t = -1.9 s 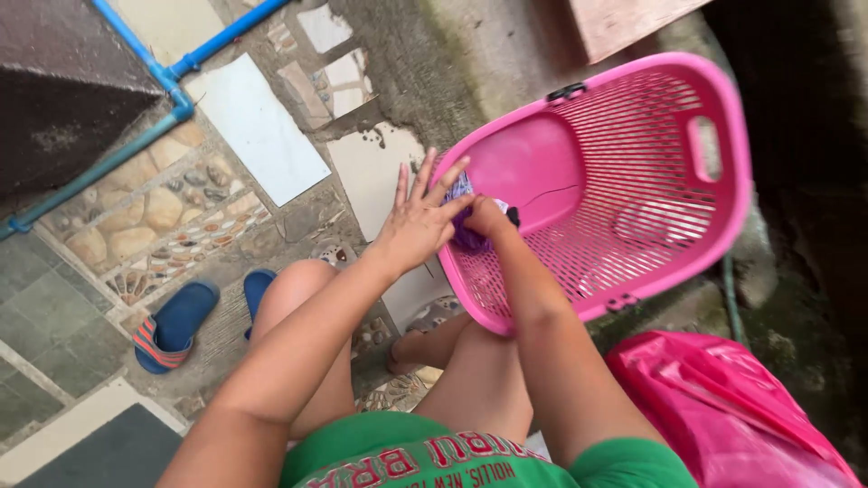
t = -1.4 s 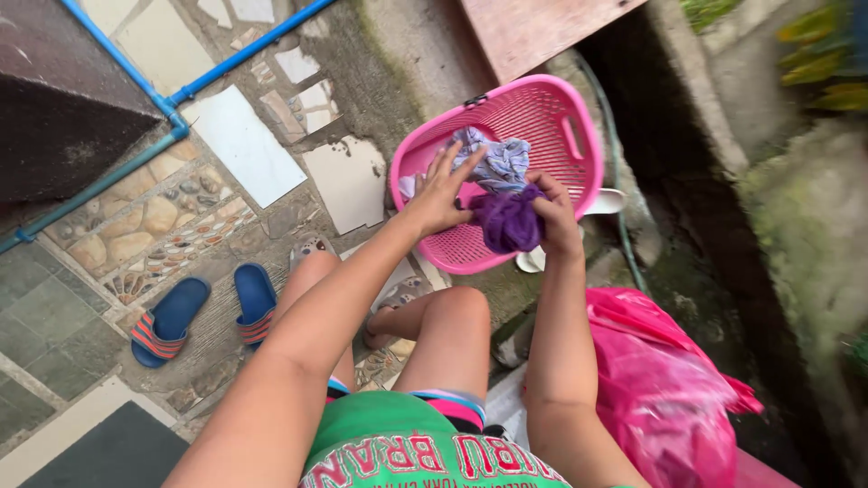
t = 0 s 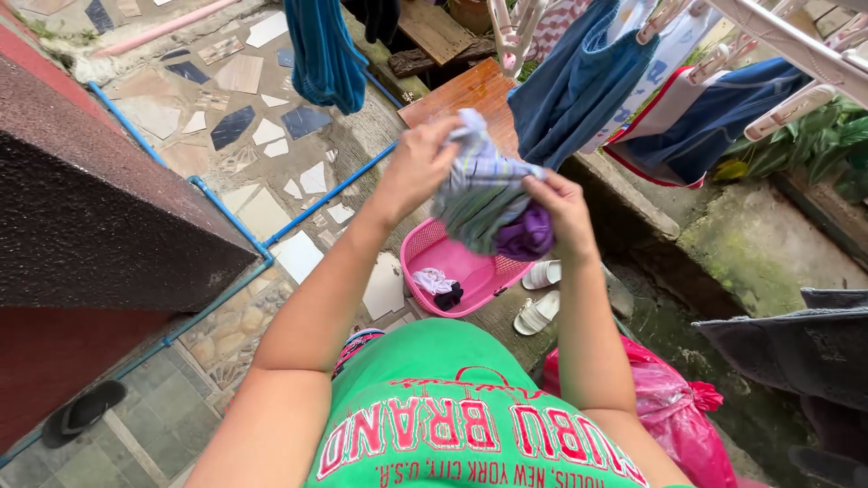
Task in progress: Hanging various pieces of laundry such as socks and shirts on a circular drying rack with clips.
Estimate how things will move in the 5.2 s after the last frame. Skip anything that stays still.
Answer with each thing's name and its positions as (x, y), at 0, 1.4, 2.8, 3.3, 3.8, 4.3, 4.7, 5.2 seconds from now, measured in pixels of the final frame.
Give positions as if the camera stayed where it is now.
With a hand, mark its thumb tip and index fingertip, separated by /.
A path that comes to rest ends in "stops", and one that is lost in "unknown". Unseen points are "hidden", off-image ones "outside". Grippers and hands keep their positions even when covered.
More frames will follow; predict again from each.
striped lavender underwear: (477, 187) (515, 203) (424, 226) (371, 164) (389, 205) (376, 185) (400, 160) (418, 120)
purple underwear: (526, 235) (560, 238) (499, 217) (467, 83) (454, 99) (457, 115) (462, 130) (486, 195)
white circular clip drying rack: (793, 41) (793, 41) (793, 41) outside outside outside outside (763, 88)
left hand: (458, 145)/(467, 123) (478, 216)/(479, 207) (430, 156)/(421, 154) (419, 55)/(403, 50) (407, 49)/(399, 48) (420, 42)/(415, 37) (430, 76)/(415, 59) (470, 185)/(461, 177)
right hand: (529, 181)/(518, 174) (555, 198)/(533, 141) (471, 178)/(472, 181) outside (463, 8)/outside (464, 33)/(464, 24) (463, 75)/(471, 37) (501, 183)/(499, 153)

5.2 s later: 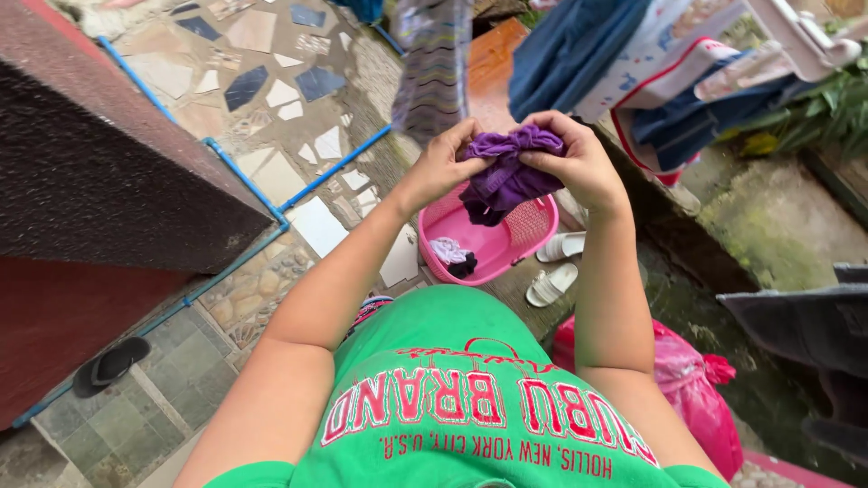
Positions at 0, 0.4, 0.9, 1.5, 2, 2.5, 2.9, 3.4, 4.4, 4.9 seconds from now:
purple underwear: (507, 169) (510, 169) (509, 176) (491, 165) (535, 178) (510, 156) (473, 145) (473, 156) (516, 153) (498, 154)
white circular clip drying rack: (800, 34) (800, 34) (800, 34) (800, 34) (800, 34) (800, 34) (800, 34) (800, 34) outside outside
left hand: (491, 160)/(482, 150) (514, 152)/(518, 153) (505, 167)/(504, 157) (498, 119)/(512, 85) (499, 150)/(504, 185) (479, 139)/(472, 138) (498, 118)/(480, 118) (492, 125)/(473, 118) (569, 110)/(562, 107) (541, 102)/(536, 100)
right hand: (524, 157)/(523, 125) (547, 160)/(551, 139) (560, 166)/(556, 154) (537, 179)/(511, 155) (584, 140)/(544, 130) (569, 141)/(567, 130) (477, 204)/(473, 174) (476, 176)/(478, 175) (661, 104)/(658, 69) (617, 84)/(612, 42)

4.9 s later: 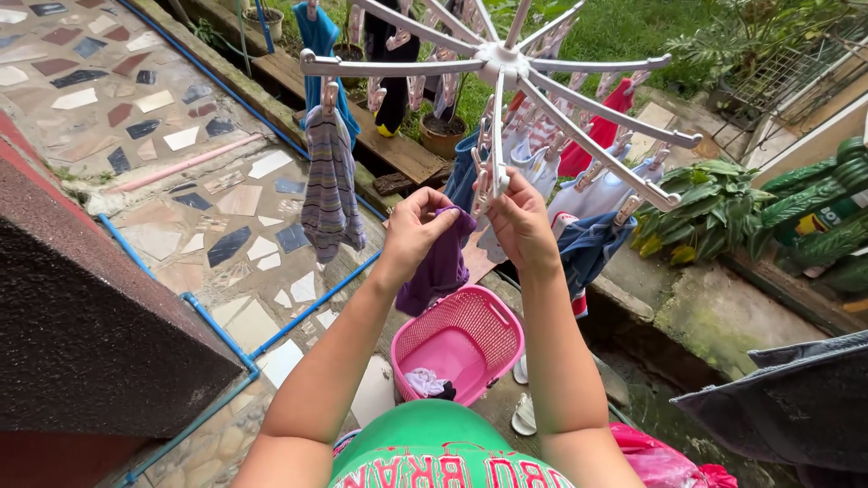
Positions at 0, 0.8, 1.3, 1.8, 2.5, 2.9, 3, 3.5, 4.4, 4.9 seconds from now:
pink laundry basket: (457, 347) (457, 347) (457, 347) (457, 347) (457, 347) (470, 341) (474, 358) (473, 330) (453, 348) (453, 348)
purple underwear: (439, 258) (432, 248) (459, 211) (473, 251) (592, 233) stops
white underwear: (425, 381) (425, 381) (425, 381) (425, 381) (425, 381) (425, 381) (425, 381) (435, 374) (445, 322) (420, 288)
black sock: (443, 392) (443, 392) (443, 392) (443, 392) (443, 392) (443, 392) (443, 392) (466, 379) (457, 350) (435, 325)
white circular clip drying rack: (505, 62) (504, 55) hidden hidden hidden hidden hidden hidden hidden (534, 155)
left hand: (456, 212)/(453, 211) (450, 201)/(449, 195) (459, 238)/(454, 207) (460, 302)/(441, 274) (444, 337)/(450, 336) (431, 354)/(434, 350) (428, 361)/(431, 359) (433, 357)/(435, 349) (440, 334)/(436, 302) (415, 292)/(412, 283)
right hand: (501, 193)/(494, 167) (482, 188)/(475, 173) (458, 230)/(479, 202) (469, 292)/(479, 275) (470, 353)/(465, 352) (463, 377)/(473, 377) (476, 384)/(477, 385) (436, 366)/(456, 355) (456, 322)/(458, 325) (445, 294)/(441, 280)

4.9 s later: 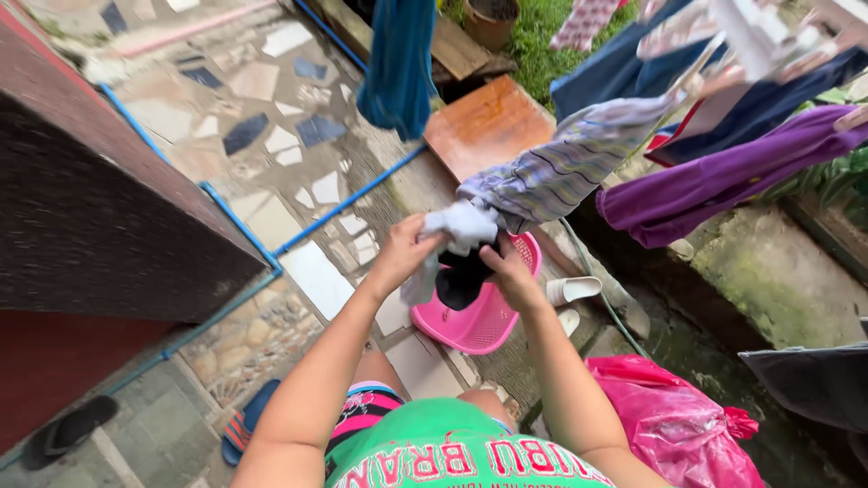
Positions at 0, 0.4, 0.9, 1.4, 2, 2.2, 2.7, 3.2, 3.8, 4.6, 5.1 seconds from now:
white underwear: (450, 233) (456, 200) (478, 203) (459, 196) (471, 199) (468, 212) (489, 204) (496, 184) (477, 203) (515, 199) (520, 174)
black sock: (462, 275) (472, 256) (526, 257) (550, 243) (516, 258) (520, 245) (541, 239) (527, 217) (506, 248) (564, 229) (582, 189)
white circular clip drying rack: (773, 34) (773, 34) (773, 34) (773, 34) (773, 34) (773, 34) (773, 34) (773, 34) (773, 34) (773, 34) (839, 24)
left hand: (448, 244)/(444, 230) (456, 200)/(461, 196) (483, 188)/(489, 187) (442, 159)/(444, 166) (491, 167)/(483, 134) (485, 187)/(456, 127) (502, 169)/(505, 155) (481, 137)/(489, 127) (497, 139)/(502, 160) (533, 188)/(523, 168) (545, 110)/(552, 103)
right hand: (484, 248)/(477, 227) (479, 219)/(473, 208) (508, 206)/(503, 183) (536, 189)/(538, 175) (489, 209)/(501, 181) (506, 186)/(504, 185) (507, 195)/(526, 179) (504, 211)/(518, 199) (477, 220)/(478, 195) (551, 186)/(547, 174) (633, 121)/(644, 75)

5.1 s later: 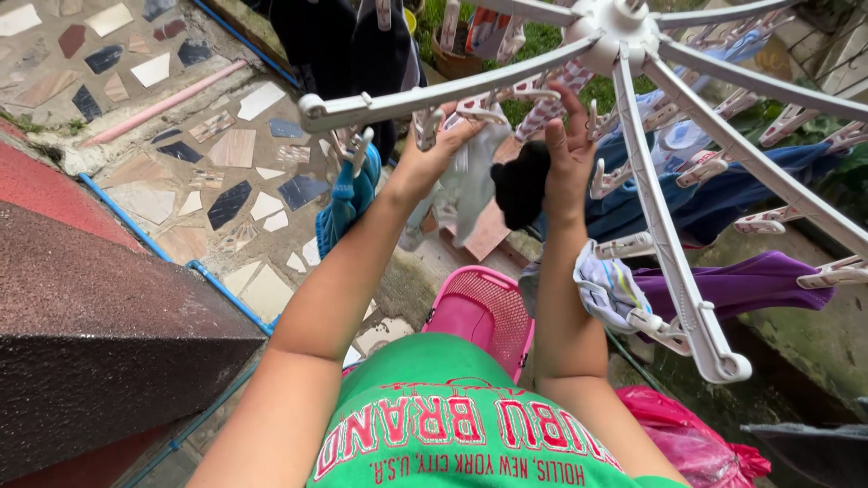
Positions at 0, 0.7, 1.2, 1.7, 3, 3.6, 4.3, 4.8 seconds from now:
white underwear: (464, 179) (453, 181) (462, 169) (429, 164) (342, 174) (391, 176) (526, 138) (526, 138)
black sock: (521, 186) (507, 160) (508, 167) (474, 187) (431, 166) (444, 181) (480, 205) (526, 194)
white circular clip drying rack: (614, 33) (613, 31) (603, 42) (614, 17) (589, 28) (617, 29) (618, 38) (618, 38)
left hand: (481, 125)/(488, 119) (486, 122)/(487, 111) (497, 105)/(501, 100) (432, 104)/(432, 99) (392, 125)/(392, 119) (423, 121)/(438, 121) (473, 164)/(469, 158) (470, 161)/(462, 139)
right hand: (551, 124)/(556, 87) (548, 103)/(555, 72) (538, 109)/(541, 98) (474, 142)/(494, 101) (435, 111)/(440, 81) (444, 126)/(454, 103) (477, 208)/(491, 167) (578, 214)/(584, 197)

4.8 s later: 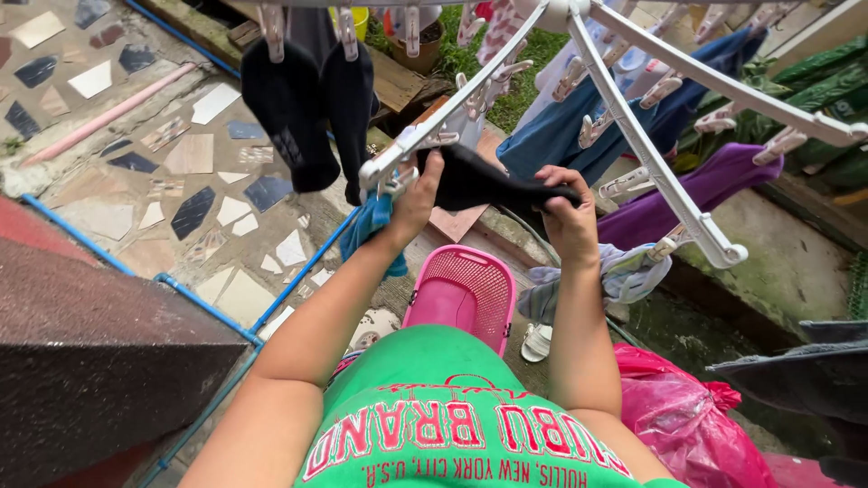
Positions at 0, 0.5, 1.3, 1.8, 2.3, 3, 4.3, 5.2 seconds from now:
black sock: (495, 184) (537, 223) (535, 197) (541, 185) (542, 181) (488, 160) stops
white circular clip drying rack: (570, 11) (570, 11) (579, 3) outside (573, 3) (513, 66) (513, 66) (575, 25)
left hand: (435, 155)/(426, 131) (557, 204)/(561, 166) (567, 146)/(556, 141) (561, 142)/(561, 137) (572, 136)/(571, 126) (424, 209)/(440, 202) (380, 202)/(381, 171) (331, 77)/(342, 57)
right hand: (549, 200)/(554, 182) (546, 175)/(552, 180) (613, 144)/(607, 130) (599, 137)/(596, 132) (581, 143)/(597, 121) (470, 210)/(469, 195) (474, 209)/(474, 172) (533, 78)/(527, 59)

